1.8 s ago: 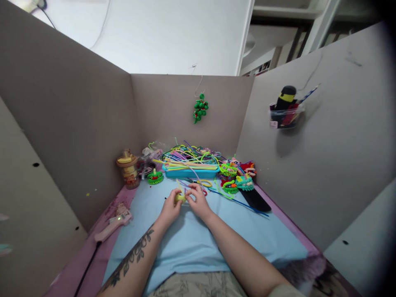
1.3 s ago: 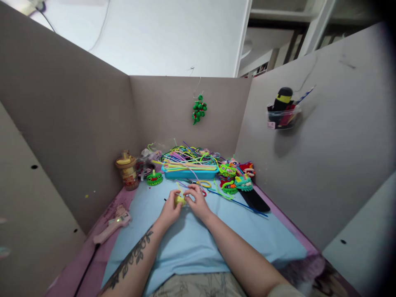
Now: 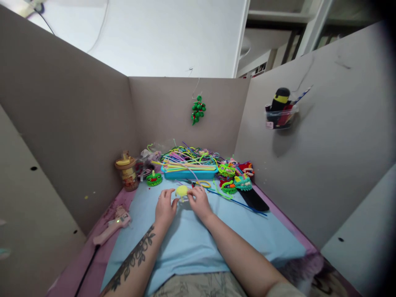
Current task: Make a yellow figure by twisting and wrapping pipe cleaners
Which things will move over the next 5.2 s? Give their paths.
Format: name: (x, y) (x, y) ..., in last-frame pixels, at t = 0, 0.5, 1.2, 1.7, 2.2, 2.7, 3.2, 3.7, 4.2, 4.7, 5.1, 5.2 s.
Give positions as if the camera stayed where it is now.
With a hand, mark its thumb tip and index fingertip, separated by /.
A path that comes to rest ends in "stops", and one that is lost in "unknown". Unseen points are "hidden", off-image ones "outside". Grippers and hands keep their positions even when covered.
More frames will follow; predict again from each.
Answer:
left hand: (177, 199)/(177, 191) (180, 198)/(177, 195) (180, 199)/(180, 193) (176, 198)/(176, 192) (176, 197)/(176, 193) (178, 198)/(178, 193) (176, 200)/(178, 193) (181, 200)/(184, 198) (180, 199)/(182, 201) stops
right hand: (190, 194)/(186, 195) (187, 197)/(184, 199) (187, 197)/(184, 200) (189, 197)/(186, 198) (190, 197)/(186, 199) (188, 195)/(187, 195) (183, 200)/(185, 197) (189, 196)/(189, 195) stops

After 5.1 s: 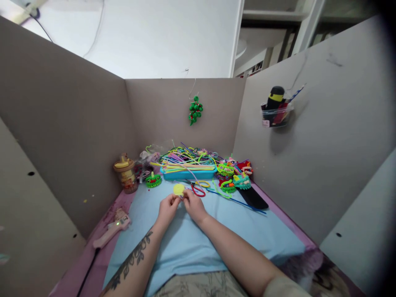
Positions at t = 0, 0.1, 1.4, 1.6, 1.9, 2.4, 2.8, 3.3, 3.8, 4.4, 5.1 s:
yellow pipe cleaner figure: (179, 191) (178, 190) (185, 201) (184, 202) (178, 197) (179, 199) (178, 199) (178, 199) (175, 196) (175, 197) (179, 202)
left hand: (181, 198)/(180, 203) (181, 200)/(180, 203) (177, 203)/(181, 190) (181, 208)/(186, 196) (174, 201)/(178, 194) (179, 202)/(181, 199) (178, 203)/(181, 196) (178, 201)/(179, 196) (178, 198)/(175, 194) (175, 199)/(175, 195) (178, 205)/(181, 203)
right hand: (185, 199)/(182, 194) (185, 198)/(182, 194) (189, 198)/(184, 200) (189, 195)/(186, 196) (191, 194)/(186, 191) (184, 199)/(182, 200) (185, 197)/(183, 195) (183, 200)/(179, 197) (184, 198)/(179, 197) (184, 200)/(180, 195) (183, 202)/(180, 203)

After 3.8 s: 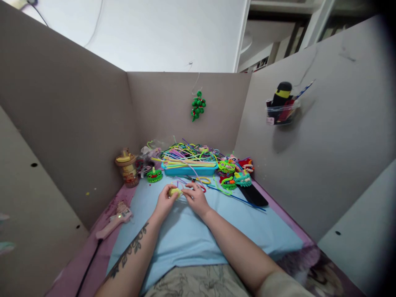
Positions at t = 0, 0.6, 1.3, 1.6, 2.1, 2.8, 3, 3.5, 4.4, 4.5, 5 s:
left hand: (178, 193)/(176, 189) (176, 194)/(176, 190) (179, 200)/(182, 198) (176, 197)/(179, 192) (179, 197)/(182, 197) (180, 195)/(178, 190) (176, 193)/(174, 185) (178, 194)/(178, 196) (175, 193)/(173, 197) stops
right hand: (185, 193)/(180, 192) (185, 195)/(181, 191) (183, 198)/(181, 198) (185, 194)/(182, 189) (188, 191)/(185, 193) (183, 195)/(181, 194) (186, 193)/(183, 193) (186, 195)/(183, 196) (186, 189)/(186, 180) (189, 187)/(183, 184) unknown

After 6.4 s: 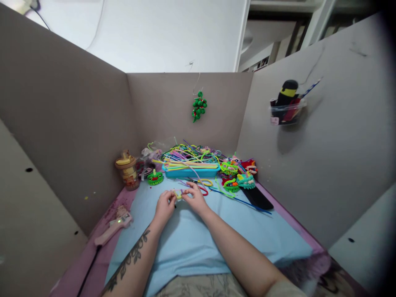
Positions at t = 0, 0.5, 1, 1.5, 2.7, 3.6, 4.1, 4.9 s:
right hand: (184, 195)/(184, 195) (186, 192)/(184, 191) (186, 192)/(185, 193) (189, 188)/(187, 185) (187, 193)/(186, 191) (188, 193)/(184, 188) (189, 191)/(187, 190) (182, 197)/(183, 195)

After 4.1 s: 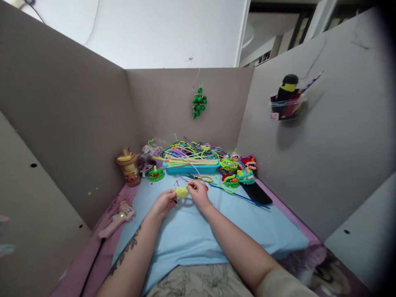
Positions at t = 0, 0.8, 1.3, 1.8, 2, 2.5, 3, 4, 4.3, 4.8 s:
left hand: (178, 193)/(177, 194) (179, 192)/(179, 194) (180, 195)/(176, 183) (186, 199)/(183, 191) (180, 191)/(180, 190) (172, 185)/(175, 184) (175, 188)/(175, 185) (176, 189)/(175, 186) (175, 188)/(174, 186) (180, 194)/(176, 187)
right hand: (189, 186)/(187, 185) (182, 192)/(183, 190) (185, 189)/(186, 191) (184, 191)/(182, 187) (185, 190)/(183, 184) (183, 191)/(182, 191) (185, 190)/(183, 192) (183, 191)/(181, 191) (181, 193)/(180, 193) (188, 191)/(184, 190)

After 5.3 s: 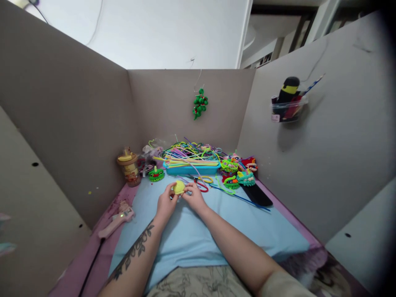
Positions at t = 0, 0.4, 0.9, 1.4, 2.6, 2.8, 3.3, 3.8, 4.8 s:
left hand: (179, 194)/(177, 185) (177, 195)/(175, 184) (178, 195)/(176, 185) (180, 195)/(181, 191) (179, 196)/(179, 187) (181, 195)/(178, 185) (180, 196)/(179, 186) (179, 200)/(183, 188) (182, 198)/(182, 192)

